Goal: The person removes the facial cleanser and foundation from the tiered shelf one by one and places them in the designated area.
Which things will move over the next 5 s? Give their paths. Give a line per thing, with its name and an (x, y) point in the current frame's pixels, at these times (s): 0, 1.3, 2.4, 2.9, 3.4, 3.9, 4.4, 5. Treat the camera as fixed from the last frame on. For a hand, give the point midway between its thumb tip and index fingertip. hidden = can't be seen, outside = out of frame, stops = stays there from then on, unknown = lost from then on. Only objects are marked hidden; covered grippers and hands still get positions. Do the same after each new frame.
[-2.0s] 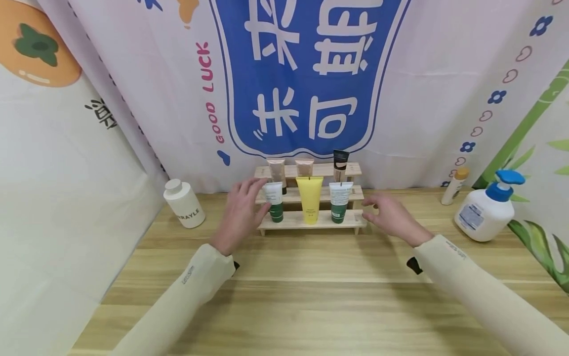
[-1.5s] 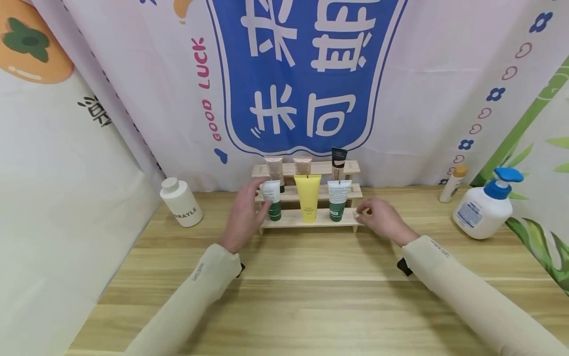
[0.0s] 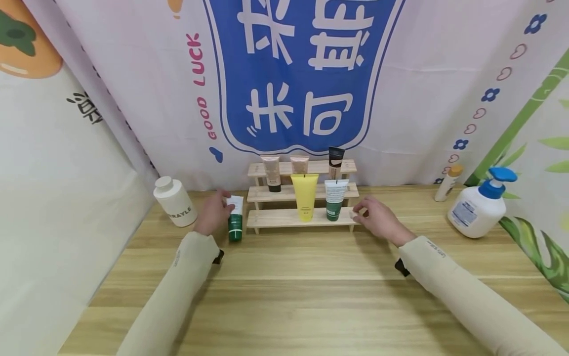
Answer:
yellow cleanser tube: (305, 197) (305, 197) (305, 197) (305, 197) (304, 196) (274, 191) (221, 189) (216, 220)
left hand: (225, 200) (226, 203) (287, 184) (291, 187) (291, 183) (261, 179) (208, 172) (206, 196)

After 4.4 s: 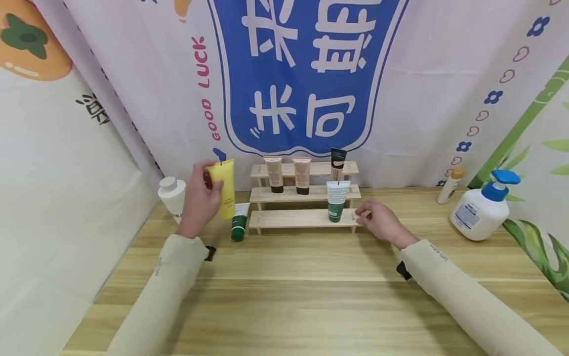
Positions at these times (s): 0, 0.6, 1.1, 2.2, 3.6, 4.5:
yellow cleanser tube: (224, 189) (218, 220) (222, 225) stops
left hand: (211, 173) (210, 196) (215, 212) (222, 190) (321, 194) (320, 193)

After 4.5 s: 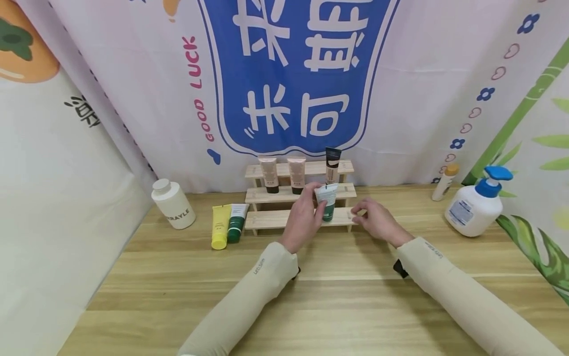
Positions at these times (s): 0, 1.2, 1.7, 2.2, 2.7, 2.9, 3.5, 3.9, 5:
green and white cleanser tube: (327, 202) (228, 214) (201, 236) (197, 244) (197, 241) (199, 238) (205, 223) stops
left hand: (315, 193) (212, 198) (189, 219) (186, 228) (189, 245) (190, 238) (197, 225) (197, 223) (259, 166)

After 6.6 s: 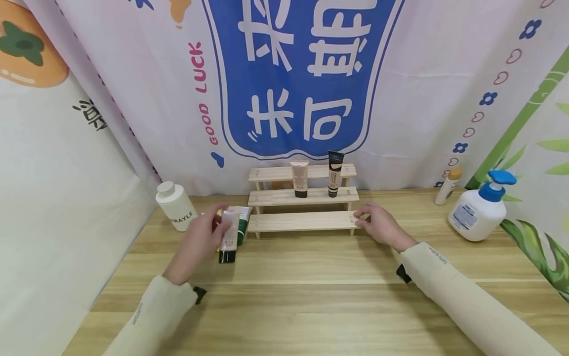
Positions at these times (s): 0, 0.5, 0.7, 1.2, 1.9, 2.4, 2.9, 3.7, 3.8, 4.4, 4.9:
beige foundation tube with black cap: (229, 236) (227, 280) (230, 280) (232, 276) (238, 270) (232, 274) stops
beige foundation tube with black cap: (300, 179) (300, 179) (300, 179) (300, 179) (300, 179) (300, 179) (300, 179) (300, 182) (299, 182) (252, 194) (211, 242)
left hand: (222, 213) (223, 256) (225, 258) (228, 263) (233, 255) (251, 206) (285, 170) (291, 172) (289, 171) (243, 178) (205, 217)

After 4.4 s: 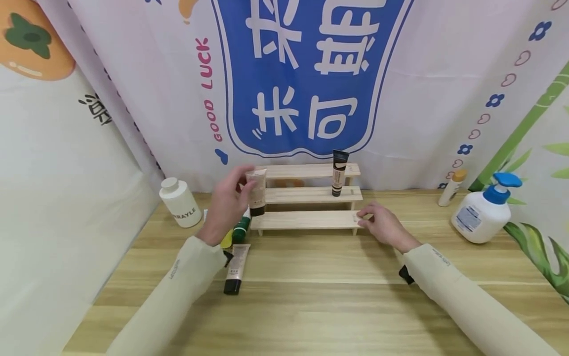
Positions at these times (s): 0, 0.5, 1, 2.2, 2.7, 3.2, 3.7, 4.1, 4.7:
beige foundation tube with black cap: (257, 192) (215, 238) (213, 279) (222, 273) (226, 285) stops
black and beige foundation tube: (339, 173) (339, 173) (339, 173) (339, 173) (339, 173) (339, 173) (339, 173) (337, 175) (308, 177)
left hand: (248, 176) (209, 214) (210, 254) (220, 246) (262, 199) (302, 176) (327, 159) (331, 163) (301, 161)

